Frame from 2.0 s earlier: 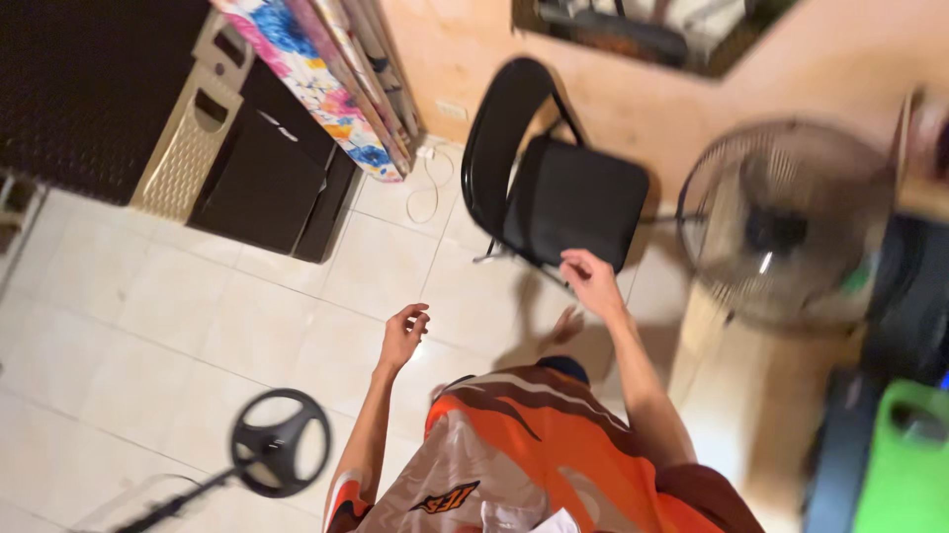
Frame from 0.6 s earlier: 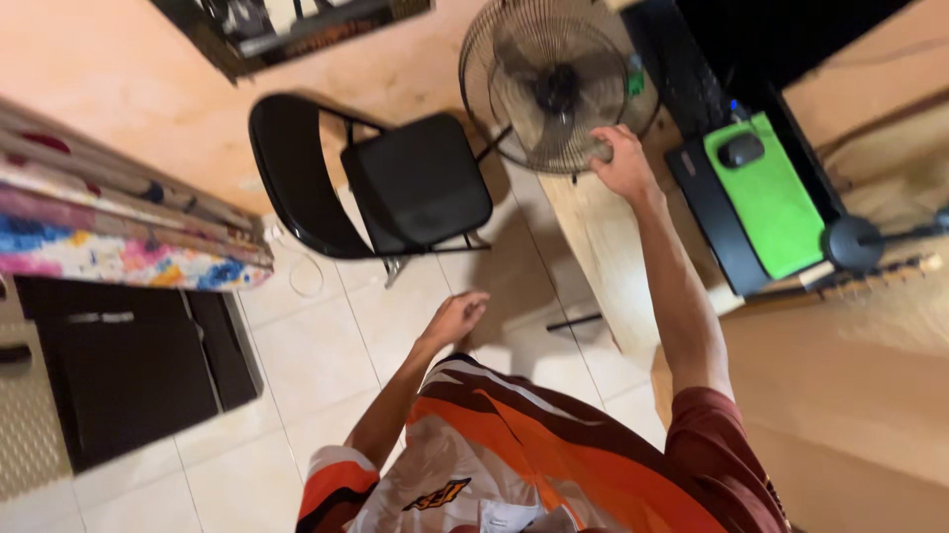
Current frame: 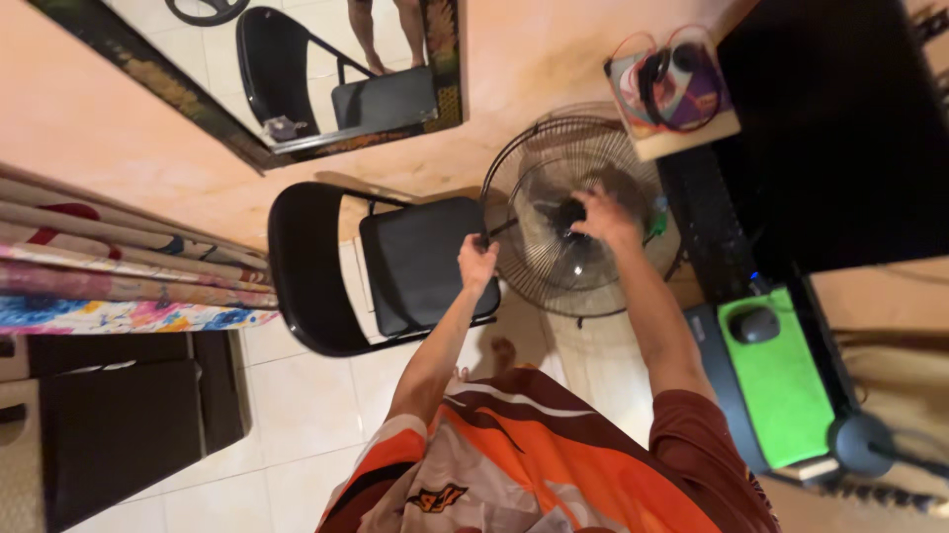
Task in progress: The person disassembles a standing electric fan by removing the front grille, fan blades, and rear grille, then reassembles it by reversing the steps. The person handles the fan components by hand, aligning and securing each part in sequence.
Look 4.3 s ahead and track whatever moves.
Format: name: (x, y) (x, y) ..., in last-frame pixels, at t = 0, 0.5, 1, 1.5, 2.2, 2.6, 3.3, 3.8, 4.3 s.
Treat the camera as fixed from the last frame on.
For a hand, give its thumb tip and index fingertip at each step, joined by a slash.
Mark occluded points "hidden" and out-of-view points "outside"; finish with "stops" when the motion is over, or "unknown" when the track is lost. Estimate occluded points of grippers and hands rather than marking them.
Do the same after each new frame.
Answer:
black wire rear fan grille: (575, 216) (582, 188) (582, 186) (583, 179) (559, 206) (397, 282) outside outside outside
black plastic grille lock nut: (572, 216) (586, 195) (678, 183) (687, 196) (673, 232) (551, 260) outside outside outside
left hand: (493, 242)/(483, 235) (478, 215)/(473, 209) (480, 208)/(476, 201) (481, 198)/(480, 191) (445, 212)/(439, 201) (260, 336)/(252, 320) outside outside outside
right hand: (575, 228)/(575, 193) (586, 213)/(583, 190) (688, 168)/(665, 172) (673, 202)/(681, 192) (657, 234)/(661, 224) (560, 214)/(568, 218) (221, 504)/(234, 492) outside outside

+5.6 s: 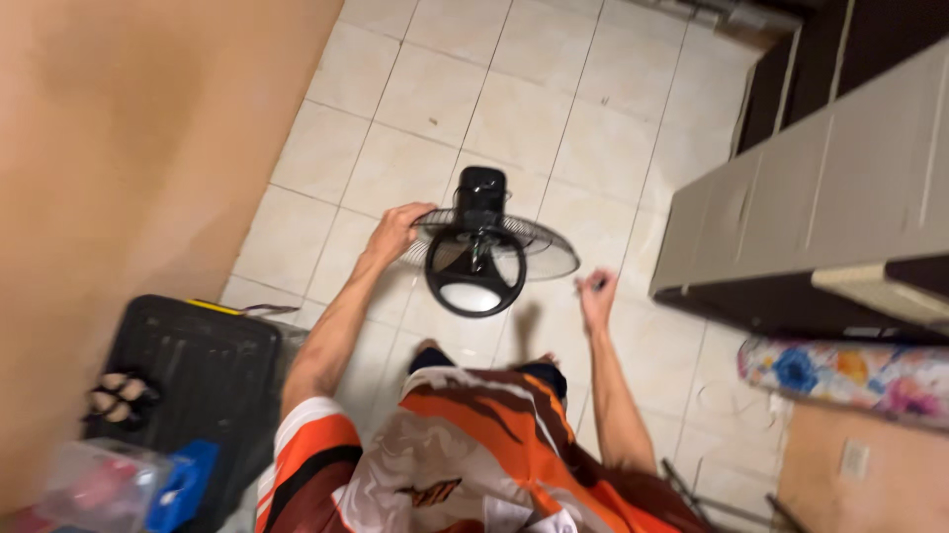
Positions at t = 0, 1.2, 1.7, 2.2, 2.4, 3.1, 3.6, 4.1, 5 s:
black wire rear fan grille: (489, 241) (513, 229) (511, 235) (502, 237) stops
black plastic grille lock nut: (599, 284) (499, 259) (498, 245) stops
left hand: (409, 225)/(434, 202) (426, 214)/(446, 195) (434, 223)/(449, 203) stops
right hand: (582, 270)/(594, 264) (501, 258)/(503, 261) (493, 243)/(504, 242) (500, 239)/(484, 242) (505, 237)/(482, 246) (496, 240)/(486, 245) (487, 242)/(495, 244) (501, 236)/(482, 243) (503, 245)/(489, 247)

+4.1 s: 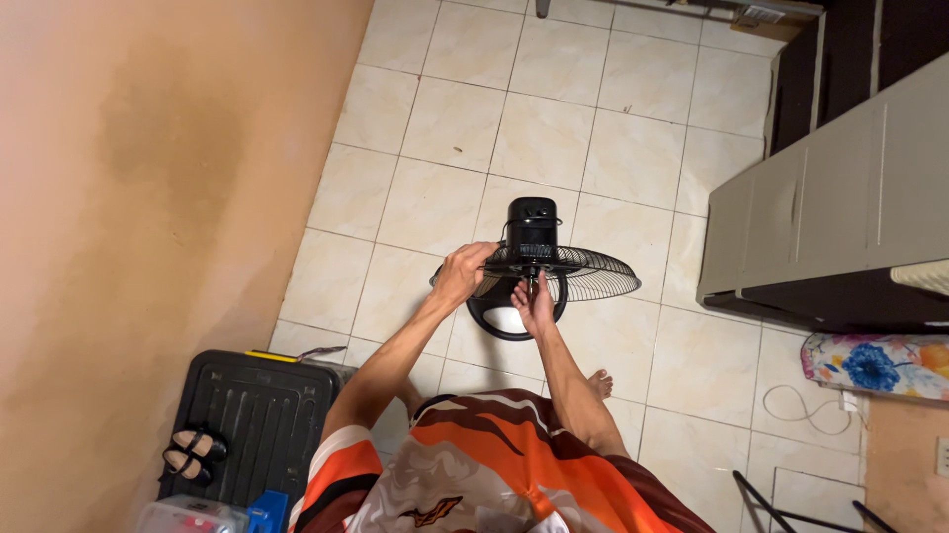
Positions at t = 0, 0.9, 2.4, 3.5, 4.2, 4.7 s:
right hand: (543, 262)/(523, 269) (545, 271)/(530, 273) (544, 269)/(556, 265) (550, 263)/(530, 267) (527, 271)/(549, 277) (531, 272)/(557, 272)

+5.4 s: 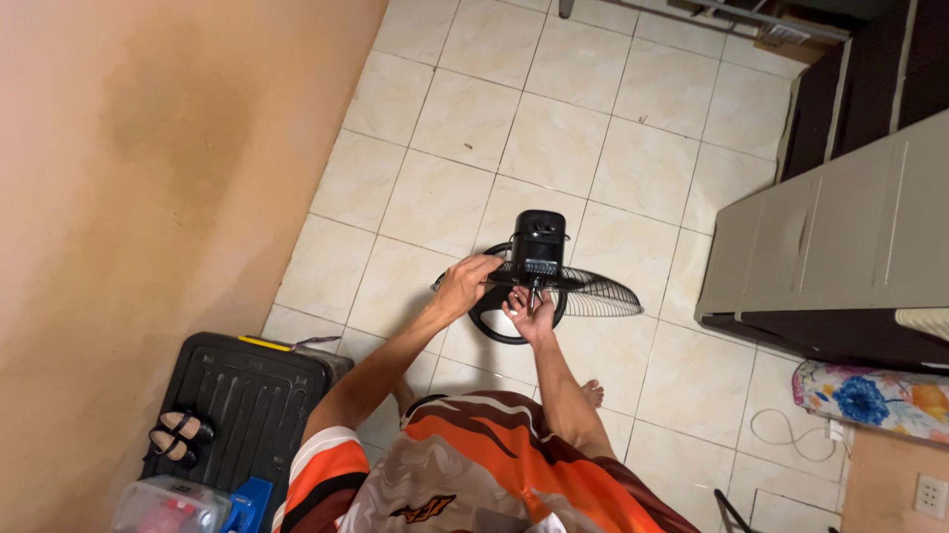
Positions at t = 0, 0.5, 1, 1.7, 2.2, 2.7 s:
right hand: (544, 280)/(517, 280) (529, 283)/(547, 289) (521, 279)/(537, 290) (542, 282)/(522, 285) (527, 285)/(545, 290) (533, 283)/(532, 293)

